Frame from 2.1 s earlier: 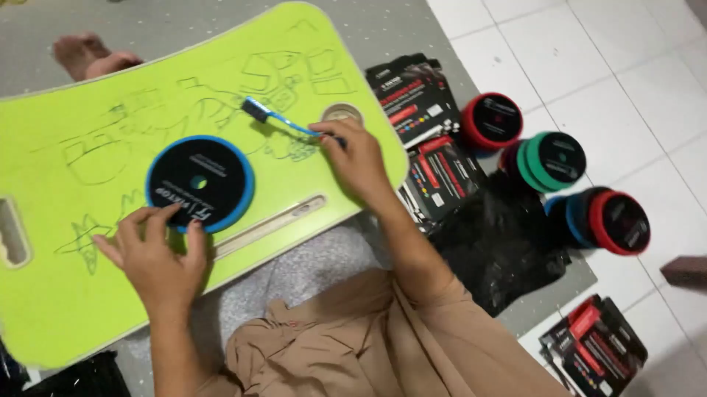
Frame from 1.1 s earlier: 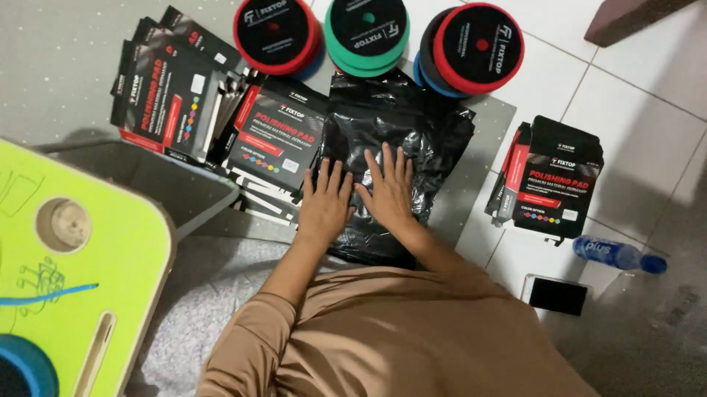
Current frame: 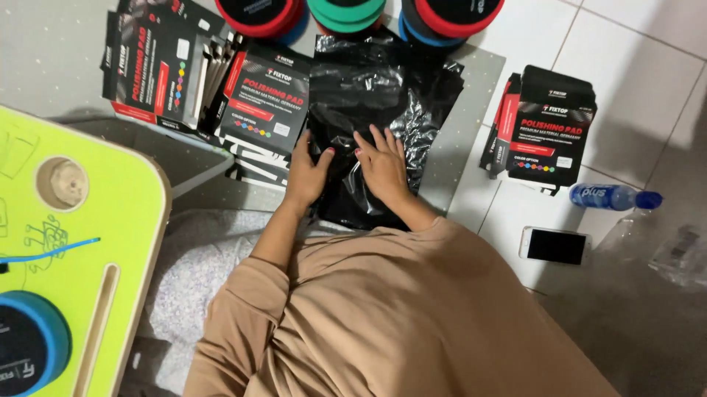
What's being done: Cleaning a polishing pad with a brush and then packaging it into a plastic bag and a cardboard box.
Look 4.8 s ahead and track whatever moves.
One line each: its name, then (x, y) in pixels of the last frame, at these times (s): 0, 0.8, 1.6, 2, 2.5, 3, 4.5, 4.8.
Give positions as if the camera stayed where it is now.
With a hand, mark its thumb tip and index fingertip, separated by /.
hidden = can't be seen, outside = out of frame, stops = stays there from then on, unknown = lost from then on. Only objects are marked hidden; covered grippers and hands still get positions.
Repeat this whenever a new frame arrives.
black plastic bag: (365, 132) (357, 140) (327, 216) outside outside outside outside outside
left hand: (331, 147)/(308, 131) (333, 142)/(336, 130) (268, 294)/(266, 302) outside outside outside outside outside
right hand: (358, 153)/(354, 134) (386, 127)/(396, 114) (340, 134)/(319, 101) (177, 305)/(158, 273) (11, 320)/(18, 308) outside outside (1, 382)/outside

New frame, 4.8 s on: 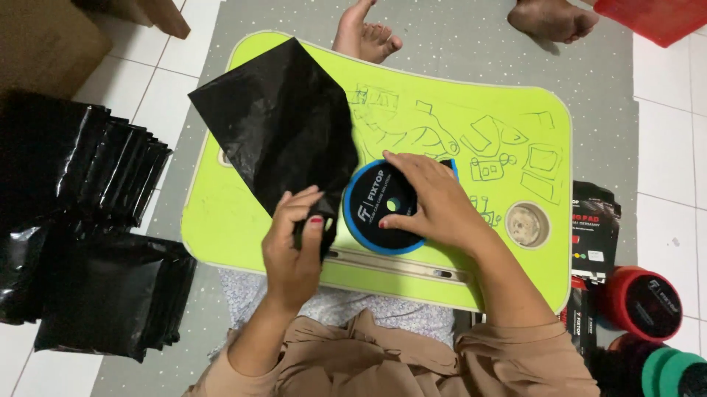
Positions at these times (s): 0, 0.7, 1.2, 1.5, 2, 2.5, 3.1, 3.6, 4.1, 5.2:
blue and black polishing pad: (390, 205) (492, 249) (480, 262) (478, 260) (495, 257) (454, 263) (489, 219) (488, 193) (550, 240) (441, 282)
black plastic bag: (282, 138) (333, 165) (335, 167) (333, 163) (337, 164) (341, 164) (341, 161) (336, 170) (337, 179) (341, 184)
left hand: (316, 216)/(318, 219) (401, 240)/(404, 240) (413, 257)/(399, 242) (407, 257)/(396, 255) (393, 236)/(396, 244) (378, 229)/(389, 235) (380, 230)/(383, 239) (363, 226)/(371, 236) (386, 241)/(394, 229) (396, 249)/(396, 256)
right hand: (382, 225)/(386, 156) (524, 264)/(570, 218) (507, 286)/(550, 248) (507, 285)/(548, 253) (513, 296)/(564, 258) (475, 297)/(501, 262) (451, 261)/(491, 237) (448, 233)/(488, 210) (536, 299)/(552, 273) (455, 335)/(465, 295)

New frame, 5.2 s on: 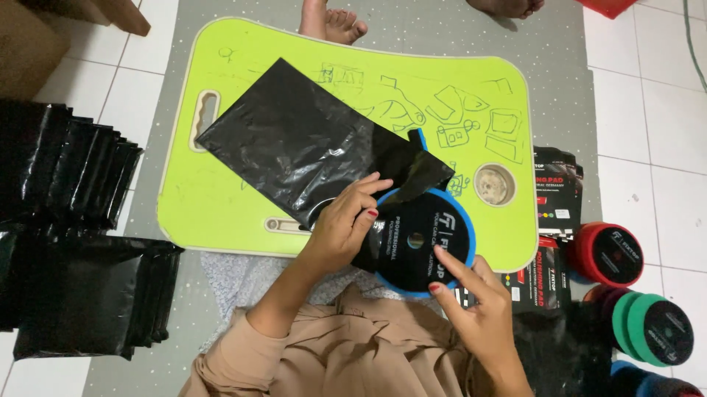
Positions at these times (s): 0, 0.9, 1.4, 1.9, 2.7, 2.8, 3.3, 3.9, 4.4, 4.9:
blue and black polishing pad: (420, 240) (430, 216) (434, 229) hidden hidden hidden hidden (443, 257) (413, 209) (413, 209)
black plastic bag: (315, 152) (308, 168) (319, 174) (350, 193) (368, 205) (363, 202) (354, 193) (290, 147) (327, 194) (327, 194)
left hand: (373, 209)/(374, 217) (403, 235)/(397, 218) (405, 249)/(404, 254) (432, 290)/(426, 293) (346, 204)/(332, 172) (316, 177)/(298, 149) (326, 156)/(293, 124) (288, 123)/(260, 66) (517, 355)/(535, 328) (523, 301)/(526, 274)
right hand: (436, 286)/(442, 248) (425, 257)/(448, 216) (420, 265)/(427, 246) (418, 262)/(424, 244) (393, 235)/(401, 216) (392, 232)/(400, 211) (364, 264)/(381, 225) (442, 329)/(451, 265) (450, 270)/(455, 259) (516, 293)/(532, 272)

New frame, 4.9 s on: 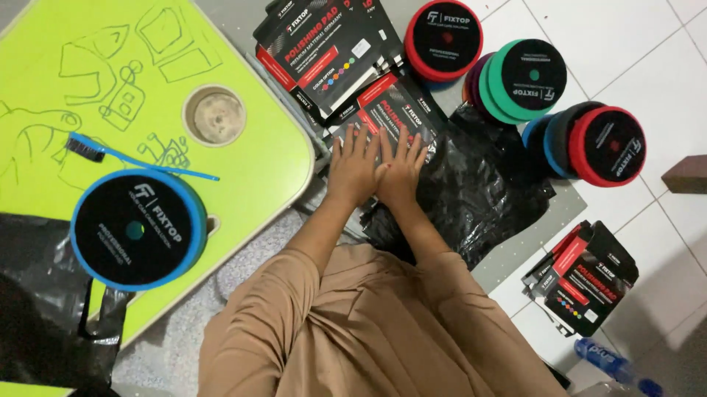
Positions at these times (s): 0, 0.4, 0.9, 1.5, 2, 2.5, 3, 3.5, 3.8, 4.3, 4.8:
polishing pad cardboard box: (392, 121) (392, 121) (393, 131) (415, 158) (379, 269) (236, 358) (245, 349) (244, 388) (248, 378) outside outside
left hand: (390, 166)/(378, 136) (383, 166)/(366, 139) (378, 164)/(370, 137) (375, 226)/(382, 193) outside/(202, 358) outside/(140, 375) outside outside outside/(183, 396) outside outside
right hand: (383, 161)/(381, 129) (380, 168)/(382, 134) (412, 179)/(426, 162) (444, 188)/(454, 159) (461, 297)/(394, 262) (303, 338)/(296, 309) outside (274, 354)/(265, 308) (283, 336)/(271, 286) (285, 368)/(279, 317) outside

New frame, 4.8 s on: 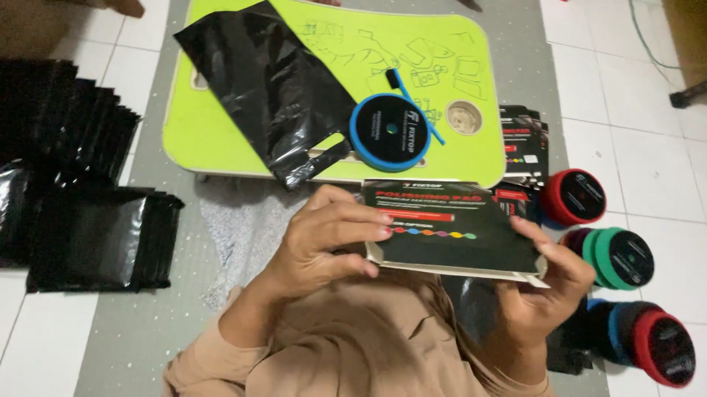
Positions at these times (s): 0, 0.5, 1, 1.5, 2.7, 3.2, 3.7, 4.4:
polishing pad cardboard box: (447, 226) (473, 177) (463, 189) (434, 188) (420, 179) (419, 179) (407, 173) (423, 167)
left hand: (382, 275)/(386, 235) (401, 183)/(415, 148) (378, 201)/(412, 173) (363, 215)/(383, 198) (370, 213)/(365, 200) (351, 196)/(354, 182) (357, 191)/(342, 173) (376, 207)/(358, 186)
right hand: (495, 265)/(547, 253) (512, 192)/(552, 166) (508, 210)/(550, 173) (511, 235)/(538, 210) (498, 221)/(519, 218) (496, 236)/(508, 222) (479, 242)/(489, 229) (491, 219)/(512, 217)

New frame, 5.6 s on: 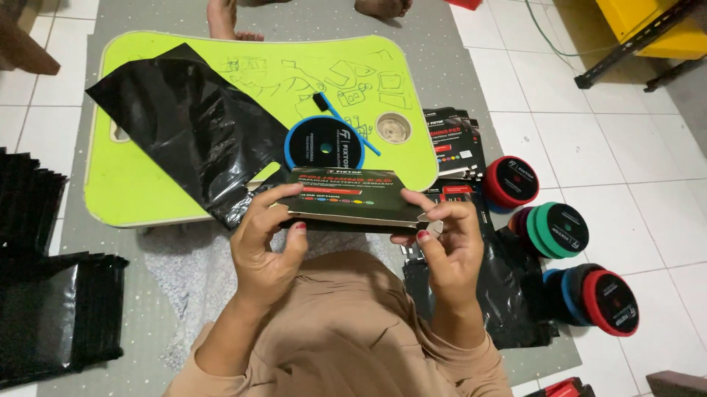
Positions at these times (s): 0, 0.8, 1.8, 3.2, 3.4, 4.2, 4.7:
polishing pad cardboard box: (351, 198) (354, 199) (356, 192) (349, 179) (350, 174) (353, 185) (356, 189)
left hand: (299, 222)/(297, 215) (301, 224)/(300, 215) (317, 235)/(296, 203) (303, 214)/(309, 203) (340, 219)/(309, 195) (317, 219)/(313, 202) (287, 212)/(307, 205)
right hand: (423, 232)/(436, 218) (431, 236)/(435, 225) (432, 216)/(434, 219) (406, 212)/(415, 203) (397, 216)/(405, 207) (392, 206)/(418, 200) (429, 209)/(422, 197)

